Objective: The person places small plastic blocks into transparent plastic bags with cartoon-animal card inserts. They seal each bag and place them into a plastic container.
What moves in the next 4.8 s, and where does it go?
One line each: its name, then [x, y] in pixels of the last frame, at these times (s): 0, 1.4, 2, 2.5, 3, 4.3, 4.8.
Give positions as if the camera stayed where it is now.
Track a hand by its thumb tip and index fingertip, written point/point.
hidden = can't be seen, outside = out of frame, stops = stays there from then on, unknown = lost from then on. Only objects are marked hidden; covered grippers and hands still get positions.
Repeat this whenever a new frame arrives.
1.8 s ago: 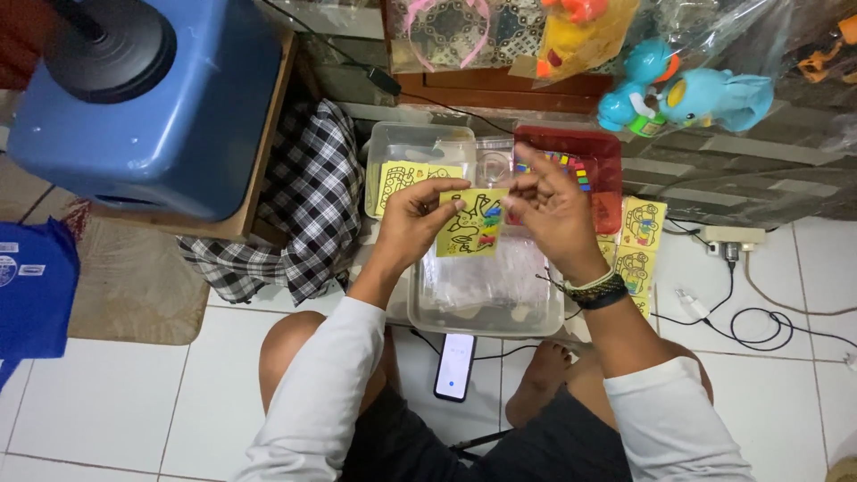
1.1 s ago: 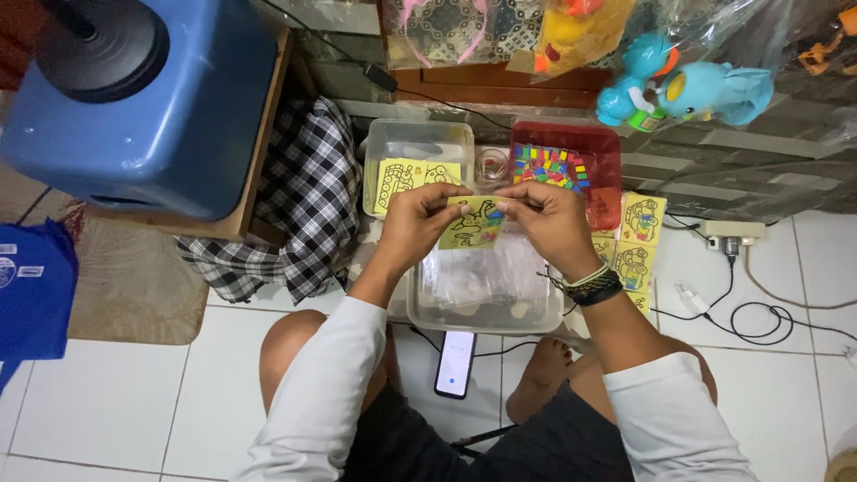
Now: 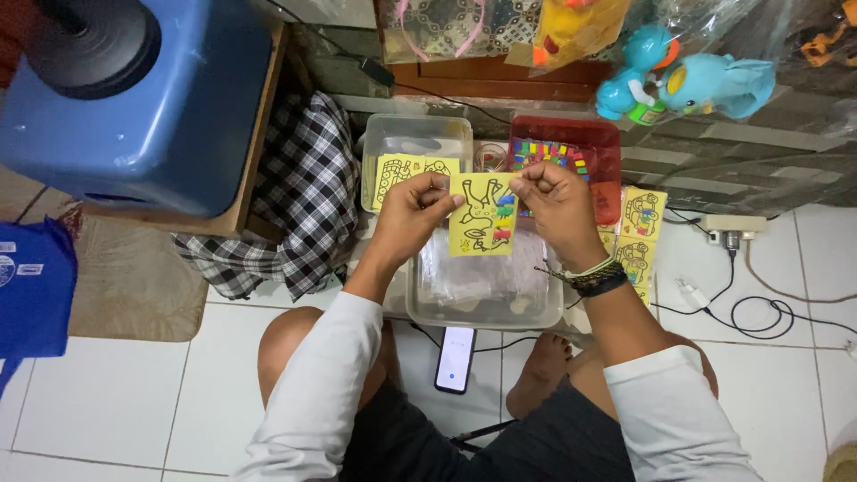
bagged yellow deer card with colored blocks: [482, 214] [480, 187] [486, 185] [544, 184] hidden [619, 236] [626, 249]
left hand: [456, 200]/[450, 194] [444, 185]/[445, 184] [444, 186]/[448, 188] [496, 184]/[498, 185] [478, 201]/[478, 196] [474, 250]/[477, 236] [463, 271]/[475, 239]
right hand: [511, 183]/[514, 177] [511, 182]/[517, 179] [516, 176]/[524, 173] [580, 182]/[584, 180] unknown

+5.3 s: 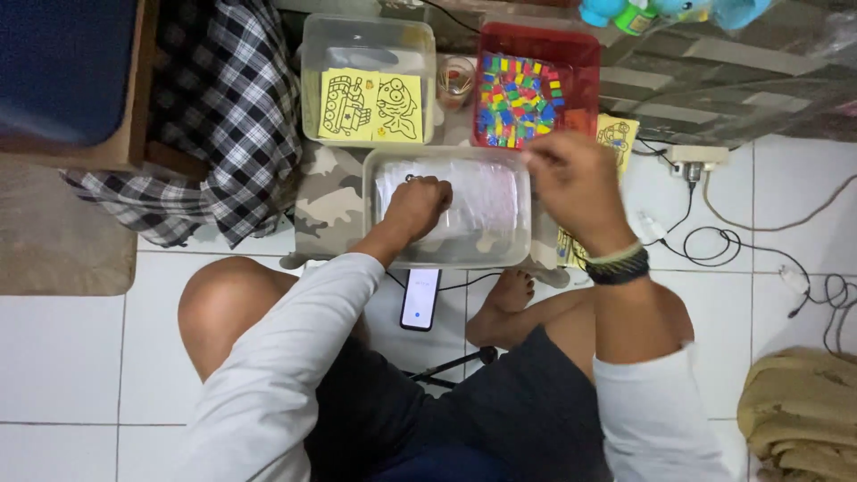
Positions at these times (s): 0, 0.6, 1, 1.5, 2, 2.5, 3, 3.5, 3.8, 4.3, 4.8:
yellow tank drawing card: [347, 106] [347, 106] [347, 106] [347, 106] [347, 106] [347, 106] [376, 88] [413, 67] [440, 51] [522, 45] [501, 65]
transparent plastic bag: [449, 198] [461, 174] [476, 179] [485, 169] [476, 154] [420, 103] [298, 30] [298, 30] [304, 53] [458, 123] [463, 131]
left hand: [442, 206]/[443, 203] [449, 191]/[449, 186] [464, 210]/[467, 161] [463, 180]/[464, 168] [468, 187]/[469, 169] [390, 133]/[395, 116] [303, 74]/[295, 50] [296, 67]/[289, 44] [311, 87]/[308, 68] [425, 159]/[430, 142] [433, 161]/[439, 142]
right hand: [531, 152]/[527, 146] [484, 177]/[479, 170] [493, 176]/[490, 177] [502, 155]/[505, 132] [484, 174]/[484, 168] [470, 101]/[471, 100] [400, 70]/[395, 74] [419, 45]/[411, 40] [485, 43]/[493, 29] [574, 37]/[581, 39] [544, 58]/[560, 31]

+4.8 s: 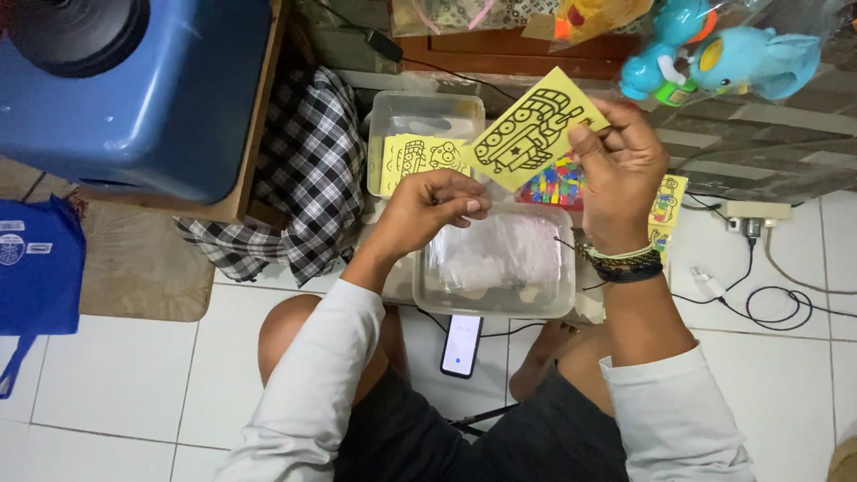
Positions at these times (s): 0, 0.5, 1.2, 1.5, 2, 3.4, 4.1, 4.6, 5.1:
yellow tank drawing card: [536, 130] [489, 165] [467, 200] [469, 206] [468, 210] [480, 174] [466, 178] [462, 177] [436, 148]
transparent plastic bag: [502, 181] [495, 178] [478, 183] [478, 192] [479, 197] [498, 168] [486, 174] [484, 172] [456, 141]
left hand: [475, 205]/[481, 189] [468, 204]/[472, 191] [466, 209]/[463, 202] [462, 218]/[457, 211] [458, 223]/[459, 213] [447, 196]/[443, 174] [458, 194]/[452, 171] [451, 183]/[443, 170] [424, 157]/[418, 146]
right hand: [573, 125]/[587, 104] [526, 144]/[533, 131] [506, 168]/[491, 173] [493, 188]/[495, 185] [499, 185]/[497, 190] [518, 176]/[523, 172] [505, 180]/[512, 177] [510, 176]/[514, 171] [582, 137]/[577, 127]

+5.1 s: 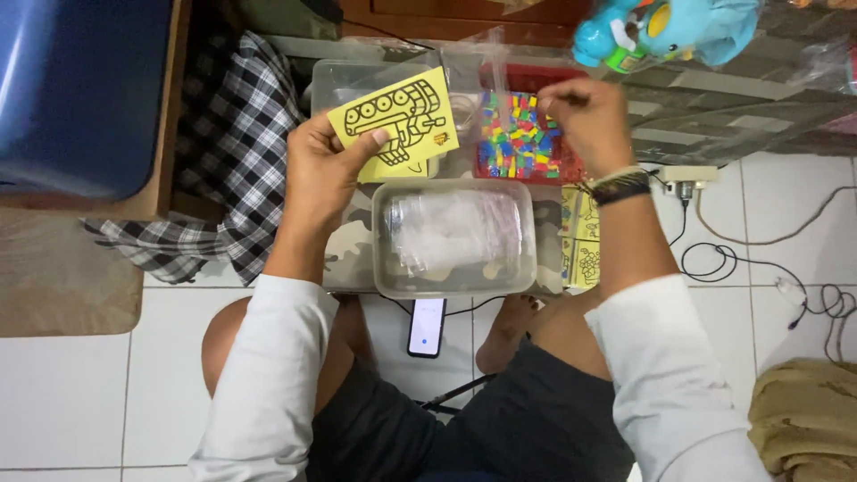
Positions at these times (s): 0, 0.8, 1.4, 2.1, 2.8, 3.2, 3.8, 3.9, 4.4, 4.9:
yellow tank drawing card: [395, 125] [379, 119] [396, 125] [421, 149] [432, 145] [429, 141] [429, 134] [430, 135] [426, 123] [368, 82]
transparent plastic bag: [418, 116] [403, 104] [424, 112] [452, 141] [453, 141] [444, 136] [445, 129] [448, 130] [449, 114] [390, 69]
strip of small colored blocks: hidden [529, 131] [542, 95] [523, 142] [445, 158] [436, 157] [436, 154] [432, 158] [436, 152] [381, 112]
left hand: [382, 136]/[375, 123] [367, 128]/[354, 123] [383, 138]/[371, 131] [407, 156]/[397, 142] [418, 159]/[406, 144] [414, 153]/[402, 137] [415, 149]/[407, 138] [409, 142]/[405, 134] [396, 130]/[404, 130] [339, 99]/[351, 93]
right hand: [545, 109]/[540, 99] [535, 132]/[531, 126] [566, 111]/[571, 94] [535, 139]/[533, 126] [468, 152]/[472, 145] [461, 165]/[449, 154] [468, 161]/[459, 143] [463, 165]/[455, 148] [476, 134]/[465, 135] [499, 69]/[498, 65]

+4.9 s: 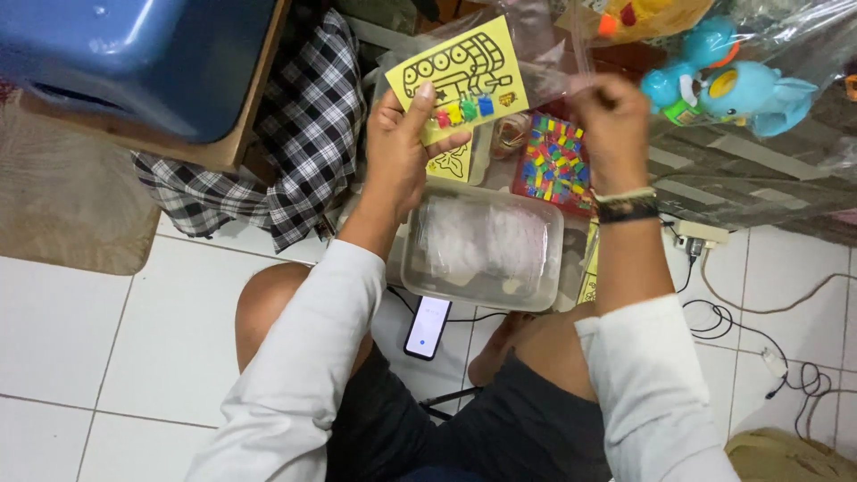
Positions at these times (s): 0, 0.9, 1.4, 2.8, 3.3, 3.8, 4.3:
yellow tank drawing card: [458, 80] [440, 62] [437, 72] [431, 70] [454, 94] [485, 122] [479, 124]
transparent plastic bag: [482, 72] [467, 50] [463, 58] [459, 58] [483, 84] [512, 117] [501, 120]
strip of small colored blocks: [463, 111] [447, 96] [446, 100] [439, 100] [460, 121] [486, 147] [485, 149]
thin wooden stick: hidden hidden [516, 104] [551, 83] [622, 69] [575, 119] [551, 130]
left hand: [428, 91]/[436, 88] [404, 69]/[412, 74] [405, 77]/[411, 79] [398, 74]/[402, 81] [423, 90]/[424, 94] [457, 116]/[461, 113] [475, 132]/[462, 122]
right hand: [572, 93]/[572, 89] [510, 116]/[504, 113] [516, 106]/[514, 100] [564, 75]/[569, 66] [671, 58]/[690, 64] [554, 114]/[573, 107] [520, 117]/[529, 115]

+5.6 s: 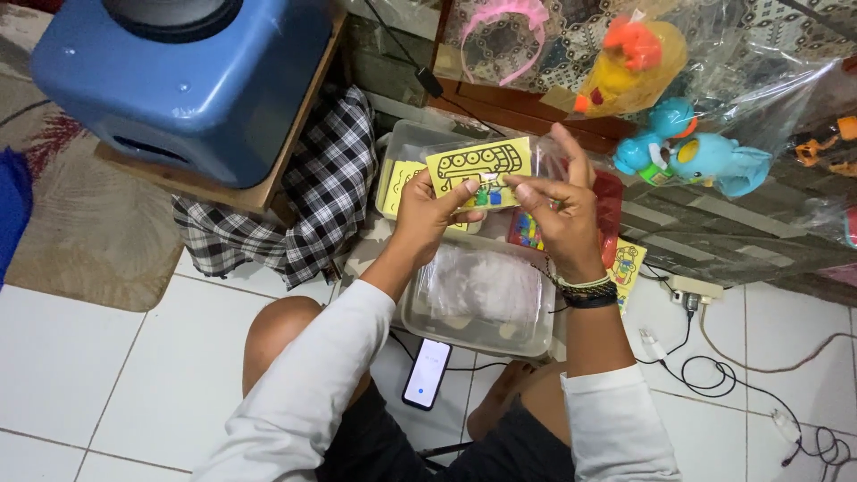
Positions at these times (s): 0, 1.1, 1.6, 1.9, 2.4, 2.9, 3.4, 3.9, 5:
yellow tank drawing card: [479, 175] [511, 179] [480, 224] [486, 226] [500, 235] [487, 225] [498, 237] [573, 249] [606, 298]
transparent plastic bag: [499, 171] [530, 164] [485, 212] [493, 205] [510, 217] [489, 222] [498, 237] [573, 249] [606, 298]
strip of small colored blocks: [482, 197] [515, 202] [495, 236] [501, 237] [512, 246] [502, 234] [514, 247] [589, 263] [617, 311]
left hand: [476, 181]/[466, 177] [475, 182]/[466, 160] [480, 190]/[482, 190] [476, 184]/[485, 195] [503, 224]/[511, 192] [485, 209]/[491, 186] [496, 216]/[498, 212] [550, 231]/[546, 223] [489, 219]/[492, 207]
right hand: [513, 189]/[502, 178] [557, 168]/[555, 167] [506, 202]/[503, 199] [525, 194]/[517, 198] [545, 197]/[530, 203] [506, 211]/[516, 184] [524, 225]/[531, 223] [606, 237]/[614, 235] [628, 301]/[632, 299]

